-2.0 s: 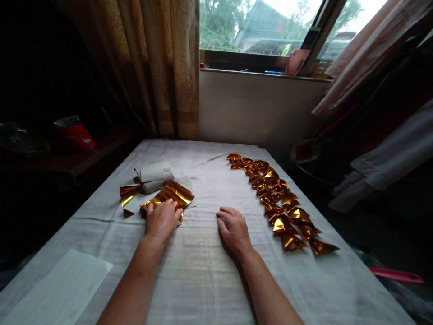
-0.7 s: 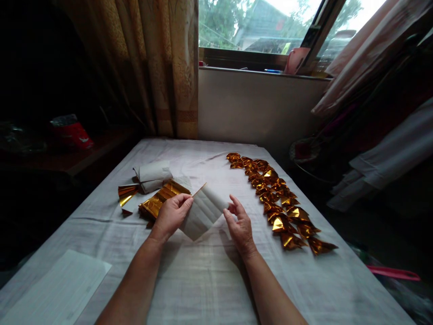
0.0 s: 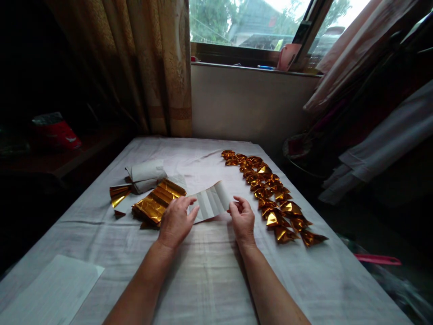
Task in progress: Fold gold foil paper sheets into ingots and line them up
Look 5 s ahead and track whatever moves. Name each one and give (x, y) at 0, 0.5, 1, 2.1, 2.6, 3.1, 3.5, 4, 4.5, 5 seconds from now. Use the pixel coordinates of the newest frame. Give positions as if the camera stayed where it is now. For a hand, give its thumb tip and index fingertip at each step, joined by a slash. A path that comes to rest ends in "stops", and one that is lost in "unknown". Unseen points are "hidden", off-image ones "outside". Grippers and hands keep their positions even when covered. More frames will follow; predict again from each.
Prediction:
gold foil paper sheet with white back: (209, 202) (207, 202) (218, 213) (211, 207) (211, 205) (210, 205) (209, 204) (211, 207) (213, 207) (215, 207)
left hand: (196, 206)/(196, 201) (210, 215)/(211, 214) (209, 214)/(214, 212) (200, 211)/(198, 204) (213, 221)/(216, 212) (211, 222)/(213, 210) (203, 216)/(201, 202) (200, 214)/(201, 206) (198, 212)/(203, 204) (208, 220)/(213, 217)
right hand: (231, 201)/(233, 197) (227, 205)/(225, 199) (235, 207)/(230, 200) (224, 207)/(225, 195) (223, 206)/(223, 196) (227, 206)/(223, 201) (220, 216)/(217, 211) (209, 221)/(210, 212) (208, 218)/(207, 213) (218, 217)/(212, 210)

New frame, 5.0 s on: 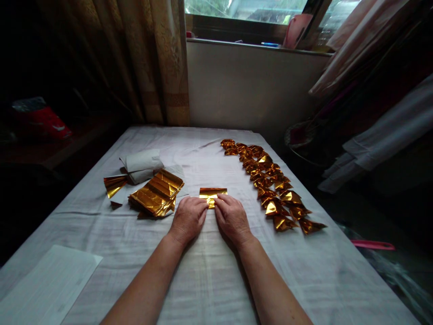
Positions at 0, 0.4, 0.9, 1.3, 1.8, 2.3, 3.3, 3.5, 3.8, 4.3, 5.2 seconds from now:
gold foil paper sheet with white back: (212, 197) (213, 197) (213, 197) (213, 198) (210, 206) (207, 212) (227, 204) (218, 216) (211, 223) (212, 224) (209, 225)
left hand: (205, 209)/(211, 207) (205, 210)/(210, 209) (215, 218)/(221, 208) (204, 223)/(207, 209) (199, 231)/(202, 217) (194, 236)/(199, 224) (193, 239)/(200, 221) (192, 238)/(198, 218) (195, 240)/(201, 227) (201, 237)/(202, 235) (197, 233)/(194, 237)
right hand: (216, 206)/(210, 200) (211, 222)/(213, 204) (215, 220)/(222, 203) (216, 220)/(223, 203) (202, 234)/(202, 213) (221, 231)/(226, 215) (229, 214)/(223, 210) (207, 226)/(202, 224) (199, 236)/(193, 230) (223, 236)/(218, 233) (222, 227)/(226, 232)

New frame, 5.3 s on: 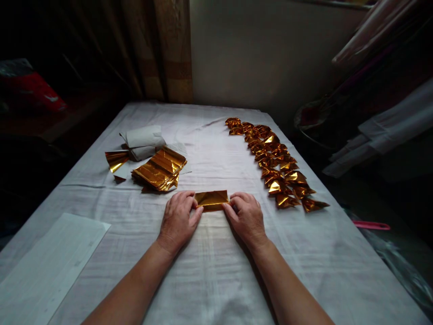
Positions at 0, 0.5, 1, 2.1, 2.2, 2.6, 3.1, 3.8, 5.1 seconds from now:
gold foil paper sheet with white back: (211, 200) (213, 198) (211, 196) (213, 192) stops
left hand: (199, 207)/(197, 208) (214, 220)/(217, 209) (214, 221)/(216, 207) (204, 212)/(205, 201) (209, 217)/(211, 202) (206, 216)/(210, 201) (204, 214)/(211, 202) (206, 216)/(210, 202) (198, 208)/(198, 190)
right hand: (225, 203)/(228, 207) (225, 202)/(229, 207) (219, 213)/(214, 205) (217, 215)/(220, 197) (217, 215)/(219, 197) (207, 219)/(206, 200) (218, 216)/(222, 196) (227, 205)/(227, 192) (229, 193)/(231, 186)

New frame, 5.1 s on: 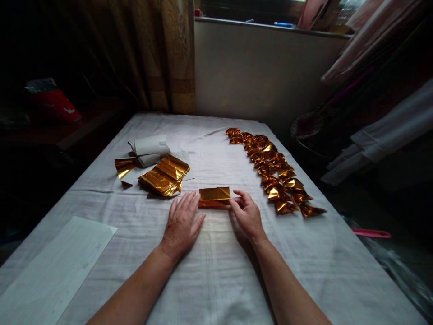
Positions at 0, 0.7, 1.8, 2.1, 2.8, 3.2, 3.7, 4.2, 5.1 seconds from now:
gold foil paper sheet with white back: (215, 198) (213, 198) (209, 200) (210, 208) (217, 208) (224, 204) (219, 207) (217, 215) (210, 206)
left hand: (201, 214)/(200, 196) (198, 207)/(197, 201) (194, 206)/(195, 205) (198, 213)/(203, 209) (204, 215)/(206, 210) (215, 224)/(215, 206) (200, 214)/(211, 206) (205, 218)/(217, 210) (207, 221)/(210, 221)
right hand: (230, 199)/(232, 193) (229, 200)/(229, 193) (228, 205)/(233, 187) (219, 214)/(218, 195) (215, 209)/(213, 201) (218, 203)/(217, 202) (227, 217)/(231, 188) (227, 207)/(216, 203) (221, 218)/(215, 216)

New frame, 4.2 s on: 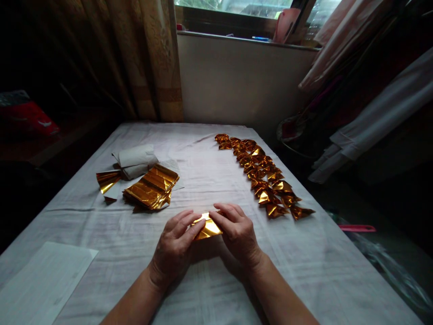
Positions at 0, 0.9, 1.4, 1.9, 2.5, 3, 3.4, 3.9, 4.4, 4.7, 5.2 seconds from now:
gold foil paper sheet with white back: (207, 227) (201, 216) (201, 214) (201, 213) (201, 212) (200, 212) (201, 213) (201, 212) (201, 219) (203, 225) (200, 193)
left hand: (195, 231)/(206, 222) (198, 234)/(201, 233) (195, 226)/(197, 224) (193, 224)/(194, 211) (205, 236)/(209, 223) (194, 241)/(201, 226) (185, 235)/(191, 225) (190, 226)/(192, 221) (186, 219)/(187, 211) (185, 217)/(176, 196) (197, 209)/(201, 194)
right hand: (218, 217)/(206, 214) (213, 228)/(206, 227) (209, 224)/(209, 225) (212, 217)/(214, 220) (211, 217)/(214, 205) (220, 217)/(213, 204) (219, 216)/(214, 205) (217, 222)/(213, 219) (220, 216)/(215, 215) (221, 210)/(216, 210) (212, 183)/(209, 183)

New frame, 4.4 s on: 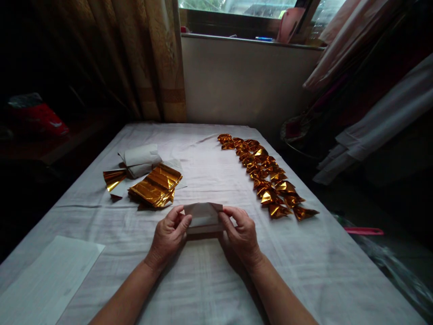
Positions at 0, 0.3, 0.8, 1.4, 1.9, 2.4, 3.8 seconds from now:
gold foil paper sheet with white back: (204, 218) (205, 223) (202, 192) (205, 187) stops
left hand: (189, 216)/(190, 209) (188, 214)/(180, 194) (199, 207)/(203, 193) (203, 203)/(204, 190) stops
right hand: (223, 214)/(218, 213) (223, 209)/(218, 209) (215, 182)/(212, 183) (218, 178)/(216, 174) (222, 195)/(212, 187) (217, 193)/(213, 191) (213, 196)/(211, 192)

